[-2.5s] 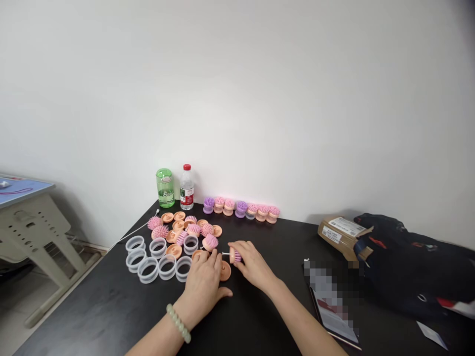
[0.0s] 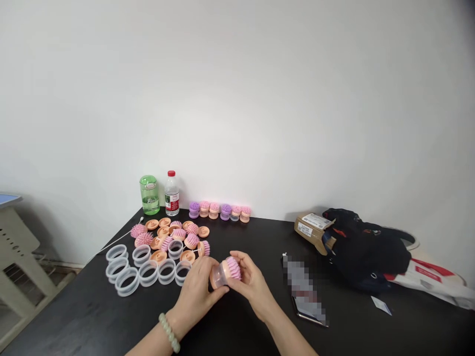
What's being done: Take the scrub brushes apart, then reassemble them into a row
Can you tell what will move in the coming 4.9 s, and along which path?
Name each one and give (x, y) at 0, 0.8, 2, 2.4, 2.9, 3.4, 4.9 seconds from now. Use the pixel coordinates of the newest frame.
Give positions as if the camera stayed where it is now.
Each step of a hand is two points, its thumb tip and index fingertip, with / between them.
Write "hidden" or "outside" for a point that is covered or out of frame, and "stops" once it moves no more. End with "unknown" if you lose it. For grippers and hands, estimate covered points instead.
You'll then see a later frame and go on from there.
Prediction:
pink bristle brush head: (232, 268) (236, 276) (246, 295) (247, 271) (215, 241) stops
clear plastic brush body: (220, 274) (224, 280) (232, 297) (227, 282) (220, 269) (224, 280) (212, 279)
peach brush lid: (214, 277) (216, 282) (224, 301) (221, 295) (229, 274) (234, 281) (236, 273)
left hand: (222, 283)/(220, 272) (228, 291)/(222, 279) (233, 293)/(231, 289) (223, 287)/(231, 276) (229, 282)/(227, 260) (239, 297)/(223, 279) (203, 287)/(218, 271)
right hand: (227, 278)/(230, 255) (234, 288)/(233, 259) (237, 325)/(235, 289) (244, 284)/(242, 266) (240, 281)/(237, 263) (228, 295)/(229, 276) (237, 286)/(229, 257)

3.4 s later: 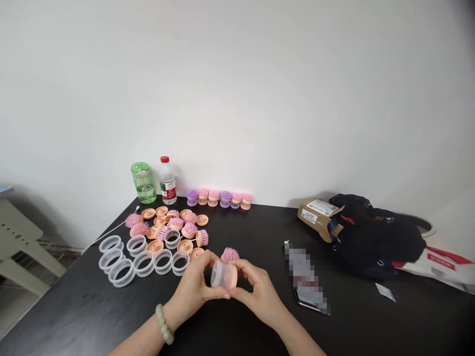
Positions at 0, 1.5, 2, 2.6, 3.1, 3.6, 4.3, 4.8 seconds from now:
clear plastic brush body: (220, 275) (208, 271) (206, 267) hidden hidden (192, 257) stops
peach brush lid: (231, 277) (234, 264) (214, 255) (214, 247) stops
pink bristle brush head: (246, 198) (246, 198) (246, 198) (241, 197) (243, 224) (234, 270) (234, 279) (236, 276)
clear plastic brush body: (246, 203) (246, 203) (246, 203) (243, 218) (240, 232) (220, 275) (219, 281) (222, 279)
peach brush lid: (245, 207) (245, 207) (245, 207) (239, 205) (238, 235) (231, 248) (211, 284) hidden
left hand: (236, 292)/(220, 271) (200, 277)/(215, 262) (206, 281)/(215, 255) (219, 283)/(222, 261) (217, 285)/(217, 252) (222, 280)/(223, 257) (218, 282)/(222, 272) (215, 276)/(226, 271)
right hand: (225, 289)/(226, 269) (235, 275)/(227, 246) (229, 260)/(219, 238) (240, 198)/(243, 194) (243, 226)/(244, 216) (231, 274)/(234, 248) (229, 291)/(225, 263) (227, 295)/(226, 254)

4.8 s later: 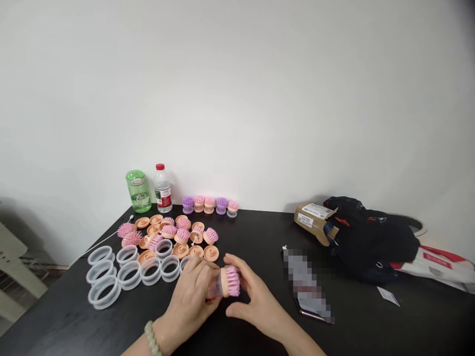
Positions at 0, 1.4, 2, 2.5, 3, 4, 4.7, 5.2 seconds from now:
pink bristle brush head: (231, 281) (236, 291) (252, 260) (242, 264) (230, 268) (230, 263) (220, 268) (219, 263)
clear plastic brush body: (216, 284) (221, 293) (203, 270) (213, 278) (208, 276) (205, 285) hidden hidden
peach brush lid: hidden (211, 293) (213, 275) (225, 278) (237, 285) (220, 275) (208, 297) (214, 288)
left hand: (211, 286)/(222, 278) (227, 303)/(221, 289) (207, 278)/(210, 253) (225, 297)/(216, 267) (214, 273)/(208, 273) (204, 292)/(213, 277) (216, 320)/(222, 265) (206, 315)/(222, 268)
right hand: (224, 306)/(222, 261) (231, 306)/(228, 287) (246, 264)/(247, 255) (229, 292)/(228, 261) (237, 289)/(237, 273) (233, 292)/(227, 255) (230, 284)/(223, 256) (235, 276)/(230, 252)

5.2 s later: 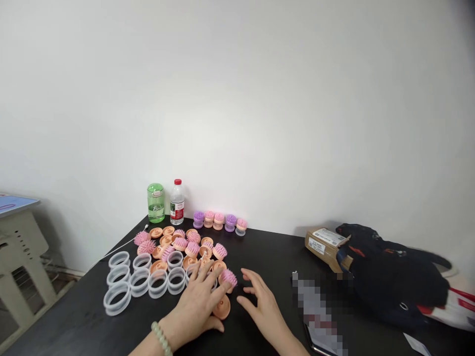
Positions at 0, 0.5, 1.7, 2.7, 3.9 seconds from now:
pink bristle brush head: (242, 224) (239, 223) (244, 296) (245, 296) (266, 297)
clear plastic brush body: (240, 231) (237, 231) (230, 297) (229, 300) (226, 301)
left hand: (212, 335)/(231, 286) (237, 306)/(244, 295) (220, 302)/(234, 291) (225, 306)/(232, 298) (219, 297)/(231, 279)
right hand: (242, 296)/(239, 271) (239, 226)/(242, 220) (234, 310)/(233, 284) (241, 314)/(236, 279) (260, 318)/(257, 283)

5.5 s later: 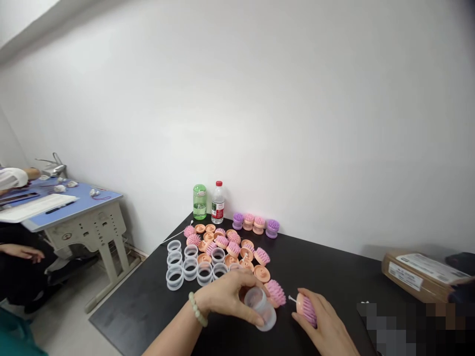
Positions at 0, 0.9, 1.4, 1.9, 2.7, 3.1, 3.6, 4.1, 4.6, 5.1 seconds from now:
pink bristle brush head: (306, 310) (300, 300) (300, 300) (300, 302) (276, 327) (262, 307) (244, 290) (244, 280) stops
clear plastic brush body: (260, 309) (231, 307) (231, 307) (231, 307) (235, 298) (231, 290) (226, 286) stops
peach brush lid: (200, 228) (201, 223) (202, 221) (208, 312) hidden hidden (211, 290) (208, 286) stops
purple bristle brush head: (272, 225) (272, 225) (272, 225) (272, 225) (272, 225) (272, 225) (272, 225) (272, 225) (271, 223) (284, 289)
clear brush body with purple lid: (272, 233) (272, 233) (272, 233) (272, 233) (272, 233) (272, 233) (272, 233) (272, 233) (270, 230) (269, 295)
left hand: (271, 339)/(273, 305) (221, 235)/(221, 229) (214, 220)/(212, 215) (210, 314)/(214, 307) (227, 316)/(248, 291) (230, 294)/(238, 276) (210, 301)/(218, 292) (273, 340)/(290, 323) (274, 319)/(286, 317) (278, 314)/(276, 277)
right hand: (299, 308)/(297, 292) (300, 307)/(301, 286) (306, 307)/(306, 285) (300, 310)/(299, 286) (282, 345)/(265, 315) (263, 316)/(253, 293) (247, 309)/(242, 276) (281, 254)/(279, 238) (268, 222)/(273, 219) (278, 301)/(285, 267)

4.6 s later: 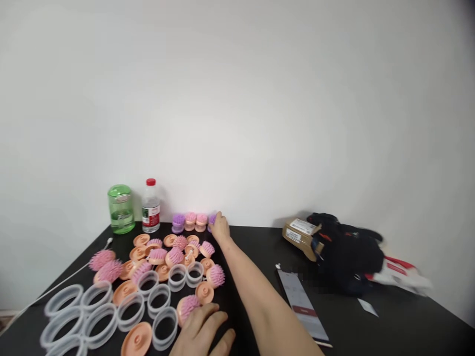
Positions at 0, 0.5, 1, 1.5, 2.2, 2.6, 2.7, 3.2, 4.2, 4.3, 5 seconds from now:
purple bristle brush head: (213, 220) (236, 301) (247, 322) (249, 327) (252, 326) (251, 326) (251, 328) (254, 326) (278, 303) (277, 301) (327, 329)
clear brush body with purple lid: (212, 227) (218, 311) (223, 323) (220, 328) (221, 328) (219, 326) (218, 328) (219, 328) (218, 314) (217, 314) (227, 311)
left hand: (223, 333)/(233, 324) (227, 329)/(224, 289) (217, 326)/(227, 310) (229, 334)/(227, 312) (224, 329)/(225, 312) (221, 324)/(224, 309) (221, 325)/(224, 309) (223, 330)/(225, 312) (226, 326)/(223, 293) (227, 323)/(224, 296) (227, 320)/(222, 296)
right hand: (210, 220)/(214, 215) (227, 314)/(231, 273) (225, 350)/(229, 297) outside/(228, 301) (230, 352)/(227, 301) outside/(226, 301) outside/(226, 297) (229, 351)/(226, 308) (250, 313)/(250, 285) (255, 297)/(252, 281) (245, 338)/(240, 296)

